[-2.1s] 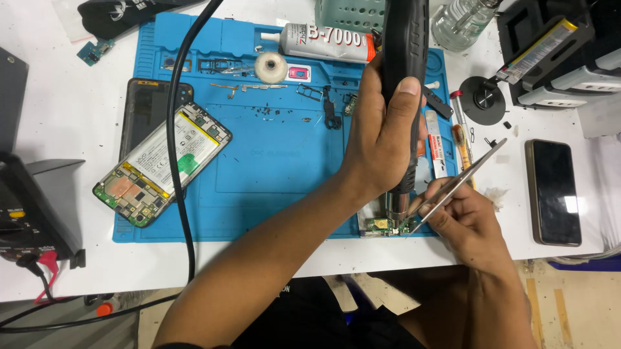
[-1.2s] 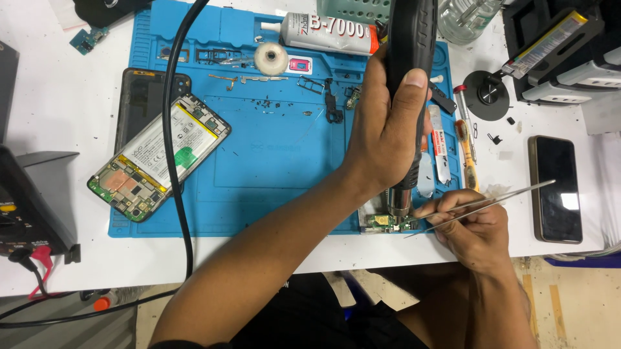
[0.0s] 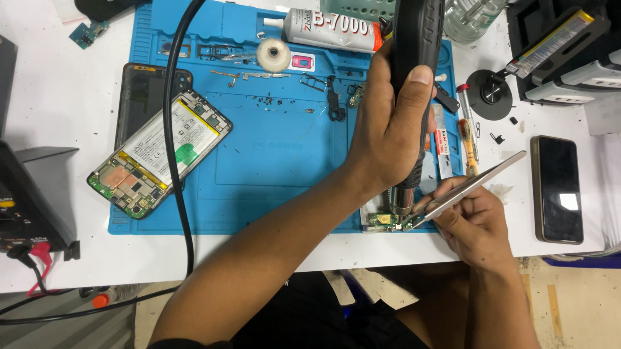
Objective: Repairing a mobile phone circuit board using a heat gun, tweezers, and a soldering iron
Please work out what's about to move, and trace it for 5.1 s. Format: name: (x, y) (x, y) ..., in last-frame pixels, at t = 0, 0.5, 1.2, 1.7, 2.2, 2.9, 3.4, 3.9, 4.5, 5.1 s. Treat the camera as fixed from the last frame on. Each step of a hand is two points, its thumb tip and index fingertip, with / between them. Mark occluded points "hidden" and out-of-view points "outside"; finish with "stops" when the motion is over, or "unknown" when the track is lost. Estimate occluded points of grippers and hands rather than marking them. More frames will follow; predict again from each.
long metal tweezers: (470, 186) (472, 185) (477, 196) (483, 207) (479, 201) (465, 187) (466, 185) (476, 196) (480, 203) (482, 217)
left hand: (422, 72)/(427, 54) (421, 72)/(426, 56) (422, 74)/(428, 52) (425, 74)/(427, 72) (422, 74)/(426, 58) (423, 73)/(426, 53) (422, 73)/(425, 52) (422, 74)/(425, 55) (422, 73)/(425, 55) (422, 73)/(425, 71)
right hand: (437, 209)/(435, 195) (438, 210)/(434, 197) (431, 215)/(433, 211) (433, 219)/(436, 219) (433, 218)/(437, 210) (437, 206)/(433, 195) (432, 204)/(431, 197) (437, 214)/(430, 209) (433, 219)/(434, 213) (435, 226)/(433, 222)

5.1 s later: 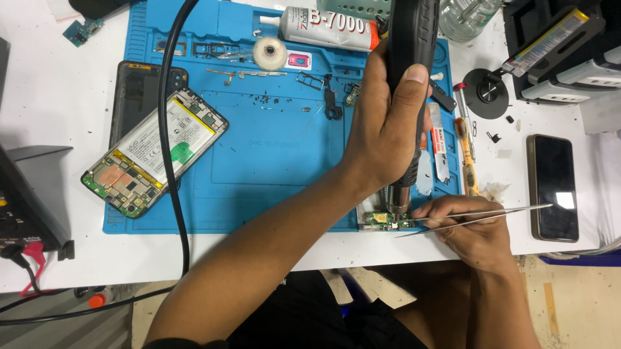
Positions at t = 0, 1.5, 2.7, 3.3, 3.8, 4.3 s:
left hand: (417, 72)/(420, 70) (417, 72)/(421, 71) (413, 69)/(418, 57) stops

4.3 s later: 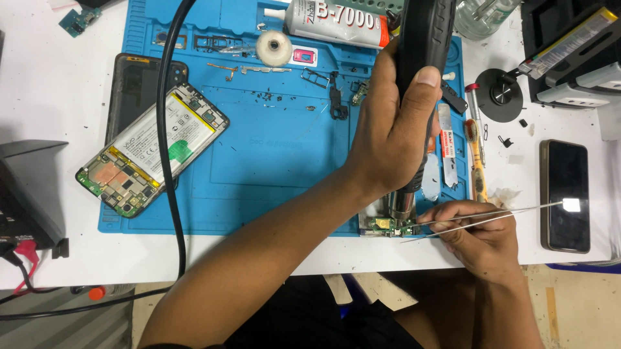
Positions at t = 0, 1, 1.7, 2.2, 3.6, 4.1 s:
long metal tweezers: (484, 217) (487, 213) (483, 208) (476, 200) (483, 212) (483, 213)

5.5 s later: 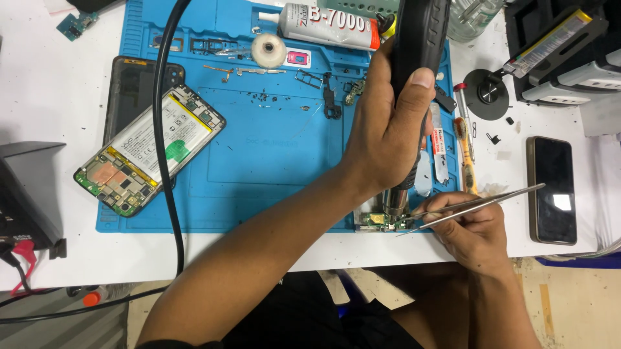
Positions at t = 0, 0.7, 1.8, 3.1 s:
long metal tweezers: (473, 206) (474, 205) (475, 204) (501, 209)
right hand: (432, 221)/(428, 212) (432, 221)/(428, 211) (438, 221)/(431, 209) (459, 221)/(459, 212)

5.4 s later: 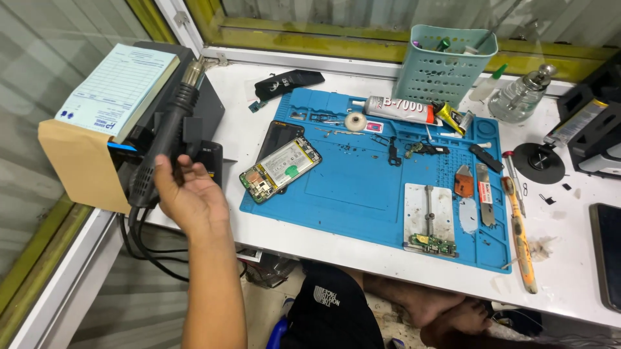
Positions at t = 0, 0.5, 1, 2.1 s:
black heat gun: (167, 134) (173, 139) stops
long metal tweezers: hidden hidden outside (515, 334)
left hand: (161, 158)/(166, 165) (156, 192)/(182, 185) (243, 201)/(252, 205) outside

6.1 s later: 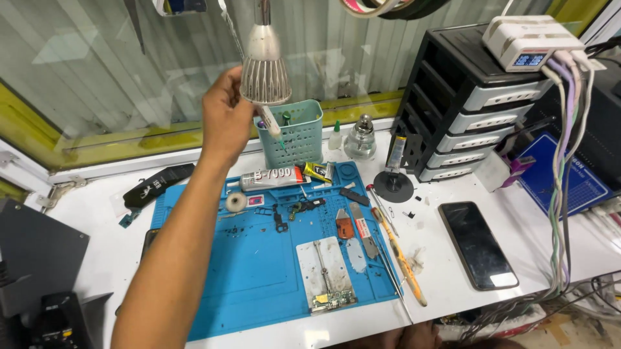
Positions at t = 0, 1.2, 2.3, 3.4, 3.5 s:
flux syringe with metal plunger: (250, 82) (287, 182) (294, 189) (308, 207) (311, 209)
soldering iron with green grip: hidden (464, 259) (453, 262) (443, 263) (439, 263)
left hand: (257, 94)/(257, 75) (282, 185)/(300, 192) (288, 191)/(304, 188) (306, 206)/(317, 221) (309, 210)/(320, 224)

